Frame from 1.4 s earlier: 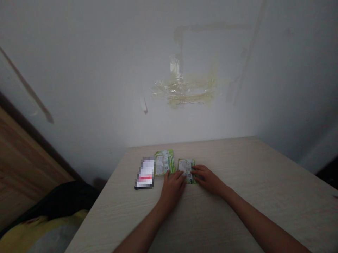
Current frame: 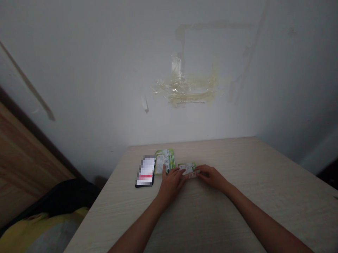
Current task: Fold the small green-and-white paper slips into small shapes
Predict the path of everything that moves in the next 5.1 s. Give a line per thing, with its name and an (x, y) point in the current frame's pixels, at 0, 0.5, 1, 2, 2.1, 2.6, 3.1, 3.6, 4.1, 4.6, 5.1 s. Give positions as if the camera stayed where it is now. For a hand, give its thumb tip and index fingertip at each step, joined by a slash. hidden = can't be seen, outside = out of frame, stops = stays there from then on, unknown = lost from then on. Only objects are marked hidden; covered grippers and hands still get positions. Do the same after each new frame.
left hand: (185, 178)/(187, 172) (182, 175)/(186, 167) (185, 178)/(188, 173) (187, 181)/(190, 176) (187, 182)/(190, 177) (184, 179)/(186, 176) stops
right hand: (198, 175)/(194, 173) (197, 169)/(194, 162) (195, 175)/(192, 172) (195, 176)/(191, 172) (196, 175)/(191, 172) (197, 174)/(193, 171) (196, 174)/(192, 167) (194, 175)/(190, 170) stops

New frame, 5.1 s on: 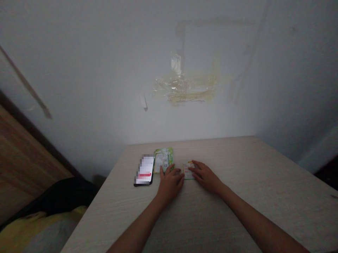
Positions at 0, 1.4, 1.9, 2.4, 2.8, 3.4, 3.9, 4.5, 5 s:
left hand: (183, 179)/(186, 176) (185, 174)/(186, 173) (185, 175)/(186, 171) (185, 174)/(187, 171) (185, 174)/(186, 171) (186, 174)/(187, 167) stops

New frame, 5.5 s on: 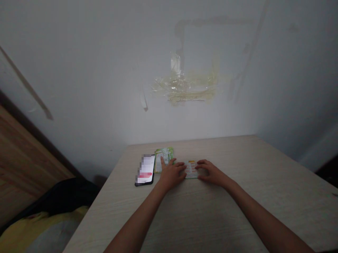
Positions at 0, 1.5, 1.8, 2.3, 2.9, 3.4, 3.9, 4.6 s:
left hand: (186, 173)/(188, 167) (192, 175)/(191, 165) (192, 173)/(192, 164) stops
right hand: (200, 178)/(195, 169) (196, 164)/(193, 160) (197, 164)/(194, 163) (197, 165)/(194, 166) (201, 175)/(197, 178) (202, 181)/(199, 184) (201, 176)/(198, 176) (198, 168)/(196, 167)

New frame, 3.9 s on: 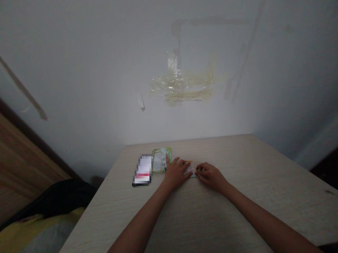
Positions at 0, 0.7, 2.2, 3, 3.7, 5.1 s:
small green-and-white paper slip: (191, 169) (191, 169) (191, 169) (191, 168) (191, 169) (182, 164)
right hand: (199, 175)/(195, 176) (195, 167)/(193, 166) (195, 165)/(193, 165) (195, 168)/(194, 169) (193, 160)/(192, 160) (190, 165)/(186, 163)

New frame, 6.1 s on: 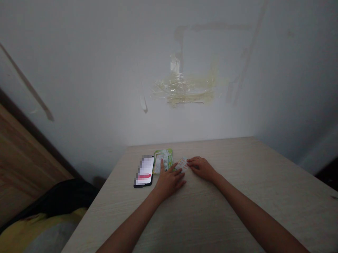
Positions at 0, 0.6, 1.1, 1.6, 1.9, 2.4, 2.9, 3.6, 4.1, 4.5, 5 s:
right hand: (192, 167)/(187, 166) (192, 168)/(186, 165) (194, 170)/(189, 168) (193, 171)/(189, 169) (194, 168)/(190, 166) (194, 163)/(191, 162) (194, 162)/(191, 160) (193, 166)/(190, 165) (193, 170)/(190, 169) (192, 164)/(190, 163) (191, 160)/(189, 158)

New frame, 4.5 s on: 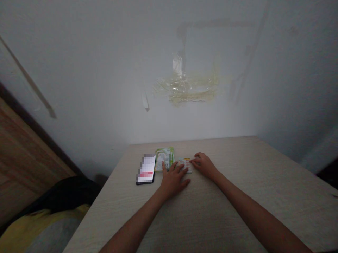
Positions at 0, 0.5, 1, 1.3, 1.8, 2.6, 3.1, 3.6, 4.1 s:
right hand: (193, 162)/(191, 162) (192, 158)/(190, 157) (192, 161)/(191, 161) (192, 163)/(191, 166) (194, 171)/(193, 173) (196, 177)/(195, 181) (196, 173)/(193, 175) (194, 169)/(193, 170) (192, 161)/(192, 164)

